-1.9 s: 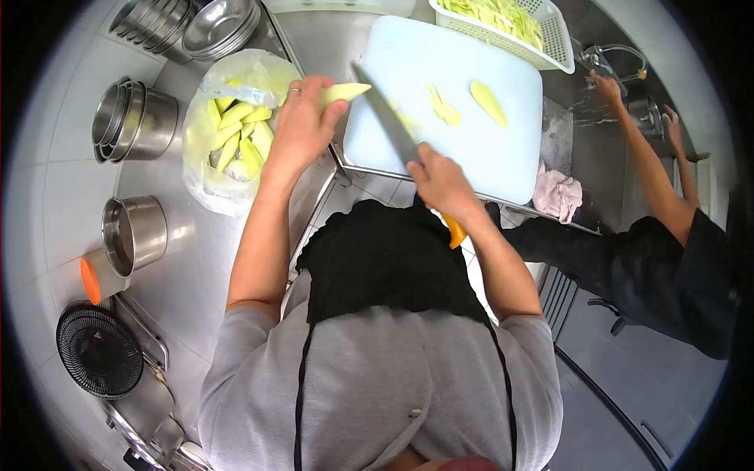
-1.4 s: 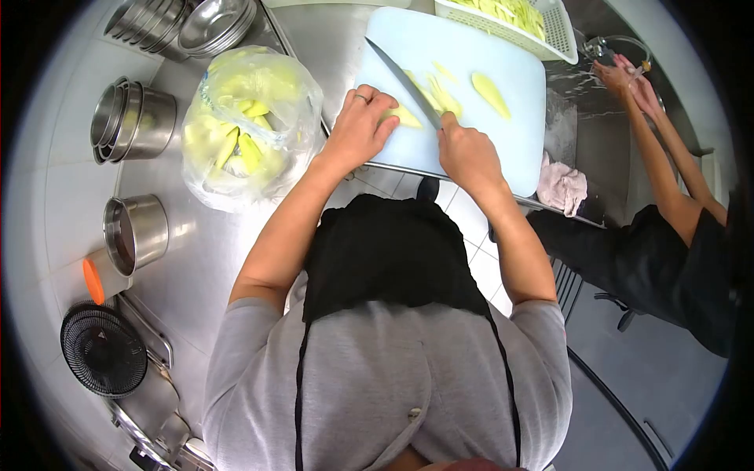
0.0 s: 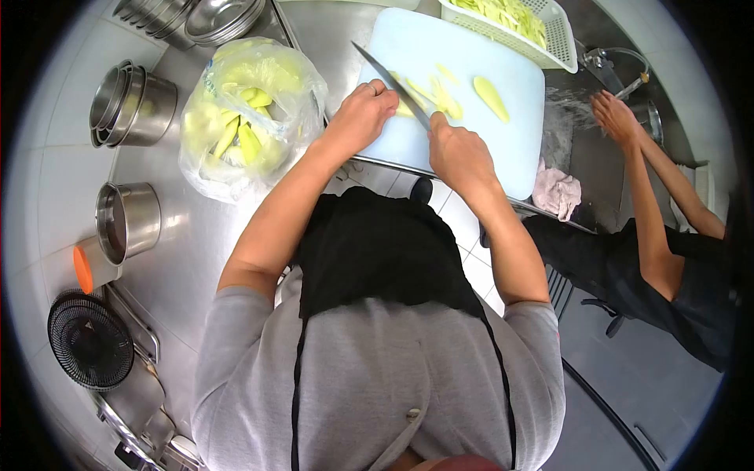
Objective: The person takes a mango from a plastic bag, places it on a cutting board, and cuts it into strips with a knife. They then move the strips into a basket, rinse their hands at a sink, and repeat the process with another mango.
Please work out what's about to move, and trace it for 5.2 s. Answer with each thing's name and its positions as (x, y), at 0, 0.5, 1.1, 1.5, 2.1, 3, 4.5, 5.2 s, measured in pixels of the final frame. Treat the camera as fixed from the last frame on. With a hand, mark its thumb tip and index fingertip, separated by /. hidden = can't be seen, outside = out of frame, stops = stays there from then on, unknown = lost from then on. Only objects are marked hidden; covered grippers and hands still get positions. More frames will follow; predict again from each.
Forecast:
knife with orange handle: (415, 108) (411, 111) (410, 111) (410, 107) (428, 108) (431, 113) (427, 109) (418, 110)
teardrop-shaped mango slice: (490, 98) (490, 98) (490, 98) (490, 98) (490, 98) (504, 59) (412, 111) (404, 110)
left hand: (391, 110)/(392, 105) (393, 107)/(395, 103) (389, 108)/(388, 104) (386, 105)/(387, 103) (383, 92)/(392, 86) (480, 55)/(485, 53) (405, 105)/(405, 102) (392, 103)/(398, 99)

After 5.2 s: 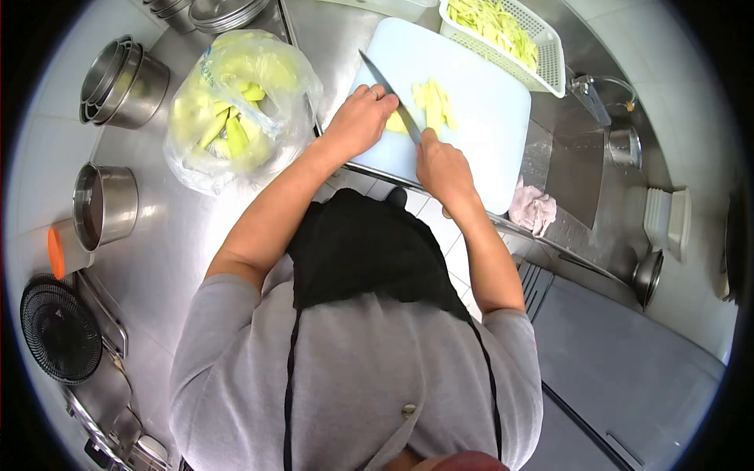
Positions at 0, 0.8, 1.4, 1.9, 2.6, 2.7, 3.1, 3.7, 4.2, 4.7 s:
knife with orange handle: (408, 120) (398, 127) (394, 132) (419, 122) (433, 125) (435, 127) (487, 157) (478, 149) (462, 157) (551, 80)
bunch of mango strips: (434, 105) (434, 105) (434, 105) (433, 104) (437, 104) (440, 105) (436, 103) (436, 103) (414, 91) (524, 13)
left hand: (383, 111)/(389, 108) (375, 113)/(374, 112) (366, 114)/(369, 113) (357, 127)/(367, 118) (430, 127)/(444, 107) (438, 151)/(452, 131) (427, 115)/(427, 97) (436, 98)/(413, 78) (417, 93)/(407, 75) (527, 21)/(517, 1)
right hand: (427, 152)/(430, 152) (419, 159)/(422, 158) (412, 157)/(418, 157) (431, 145)/(437, 141) (461, 155)/(464, 148) (464, 154)/(465, 146) (508, 185)/(518, 180) (486, 169)/(492, 168) (464, 170)/(469, 170) (547, 88)/(551, 99)

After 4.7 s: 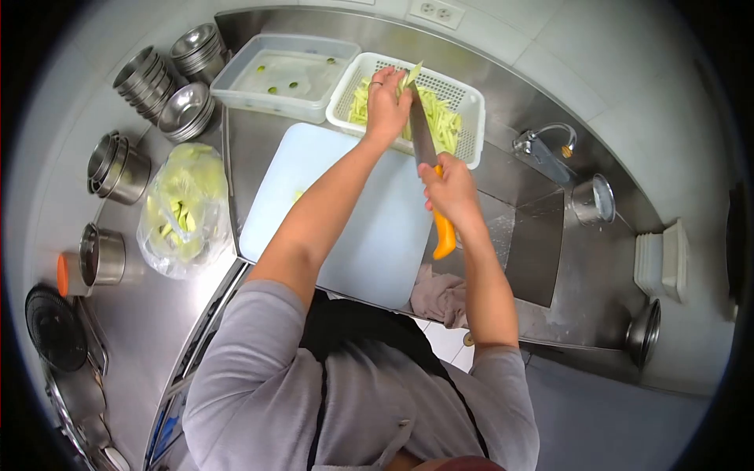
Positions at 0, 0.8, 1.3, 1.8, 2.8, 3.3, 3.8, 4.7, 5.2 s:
knife with orange handle: (426, 155) (392, 253) (392, 279) (399, 277) (373, 280) (434, 207) (437, 258) (352, 222) (336, 227)
few thin mango strips: hidden (318, 242) (311, 234) (314, 222) (316, 213) (375, 91) hidden hidden hidden
left hand: (411, 93)/(402, 73) (310, 229)/(312, 209) (307, 245)/(303, 226) (309, 228)/(302, 218) (312, 222)/(311, 211) (380, 100)/(377, 90) (412, 99)/(416, 79) (163, 229)/(159, 205) (162, 201)/(158, 196)
right hand: (420, 167)/(430, 178) (400, 268)/(406, 274) (403, 294)/(411, 298) (410, 292)/(410, 296) (384, 290)/(387, 298) (436, 224)/(443, 232) (440, 282)/(442, 289) (359, 248)/(368, 234) (339, 256)/(350, 245)

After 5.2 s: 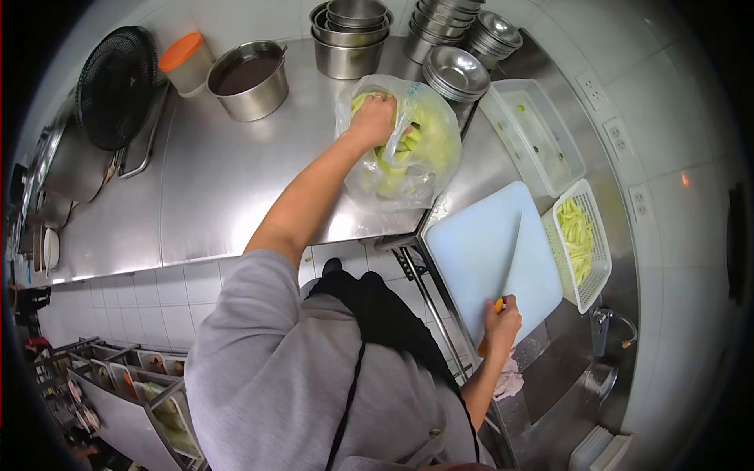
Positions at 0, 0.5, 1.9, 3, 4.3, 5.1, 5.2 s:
knife with orange handle: (507, 283) (509, 284) (505, 317) (493, 323) (498, 295) (489, 320) (489, 319)
peeled green mango piece: hidden (381, 106) (495, 265) stops
left hand: (395, 117)/(391, 107) (383, 105)/(378, 101) (484, 263)/(495, 254) (486, 263)/(492, 258) (483, 257)/(488, 252) stops
right hand: (492, 302)/(502, 301) (498, 305)/(508, 304) (500, 337)/(503, 338) (492, 364)/(497, 358) (495, 321)/(497, 322) (489, 353)/(492, 353) (489, 351)/(492, 352)

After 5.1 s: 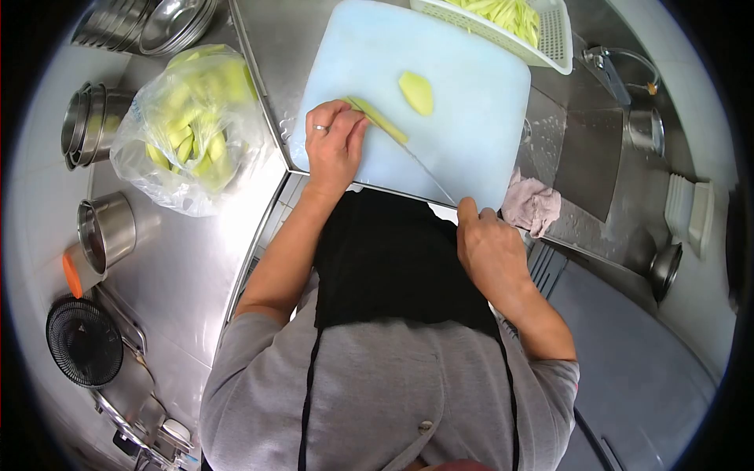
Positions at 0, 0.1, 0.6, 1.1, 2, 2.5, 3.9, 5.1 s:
knife with orange handle: (438, 185) (438, 184) (417, 157) (402, 138) (434, 158) (460, 135) (429, 178) (396, 152)
peeled green mango piece: (377, 120) (378, 119) (371, 116) (370, 114) (364, 124) (359, 137) (375, 136) (372, 141)
small oval mango slice: (416, 92) (416, 92) (416, 92) (416, 92) (416, 92) (436, 83) stops
long flat mango slice: hidden hidden hidden hidden (393, 93) (418, 76) stops
left hand: (365, 120)/(360, 115) (366, 119)/(361, 115) (361, 119)/(357, 113) (357, 119)/(356, 114) (353, 144)/(353, 115) (345, 141)/(346, 120) (369, 128)/(369, 121) (365, 137)/(367, 131)
right hand: (471, 223)/(473, 223) (470, 221)/(472, 221) (452, 192)/(454, 192) (432, 168)/(436, 167) (448, 182)/(459, 184) (473, 156)/(481, 157) (447, 215)/(454, 211) (425, 197)/(426, 189)

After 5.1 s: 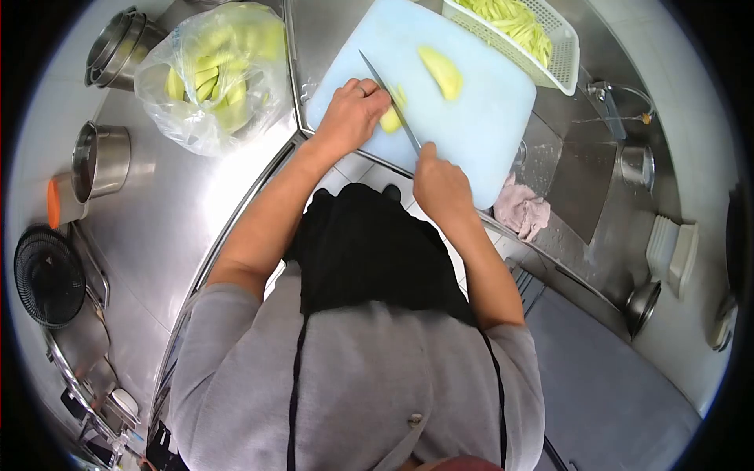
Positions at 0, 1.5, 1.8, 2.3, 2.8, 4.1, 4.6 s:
knife with orange handle: (408, 130) (398, 127) (407, 134) (406, 138) (422, 113) (429, 133) (424, 130)
long flat mango slice: (439, 71) (439, 71) (439, 71) (439, 71) (439, 71) (462, 59) (380, 121)
small bunch of mango strips: (399, 97) (399, 97) (399, 97) (399, 97) (418, 93) stops
left hand: (381, 111)/(385, 105) (372, 116)/(376, 110) (376, 120)/(377, 112) (382, 123)/(382, 116) (385, 120)/(392, 106) (449, 62)/(458, 54) (368, 135)/(384, 117)
right hand: (427, 176)/(429, 168) (421, 162)/(423, 158) (428, 169)/(431, 167) (430, 174)/(435, 171) (437, 143)/(445, 143) (436, 152)/(439, 151) (433, 156)/(441, 149)

